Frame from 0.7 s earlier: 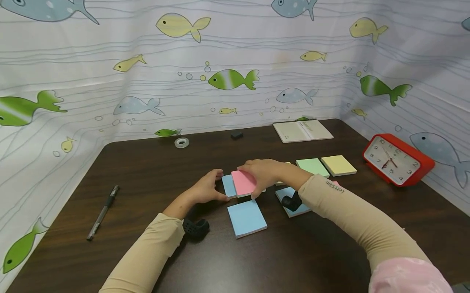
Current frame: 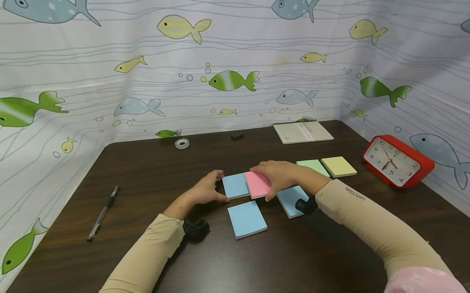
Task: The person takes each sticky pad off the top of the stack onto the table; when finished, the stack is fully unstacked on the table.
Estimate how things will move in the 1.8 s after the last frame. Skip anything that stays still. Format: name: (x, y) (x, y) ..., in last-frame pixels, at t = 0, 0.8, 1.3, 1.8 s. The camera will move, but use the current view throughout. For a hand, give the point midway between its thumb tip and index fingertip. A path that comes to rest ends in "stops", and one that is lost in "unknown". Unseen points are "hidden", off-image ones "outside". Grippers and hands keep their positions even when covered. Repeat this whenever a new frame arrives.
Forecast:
pink sticky note pad: (258, 184) (285, 190) (306, 191) (328, 190)
right hand: (254, 186) (283, 192) (303, 195) (326, 193)

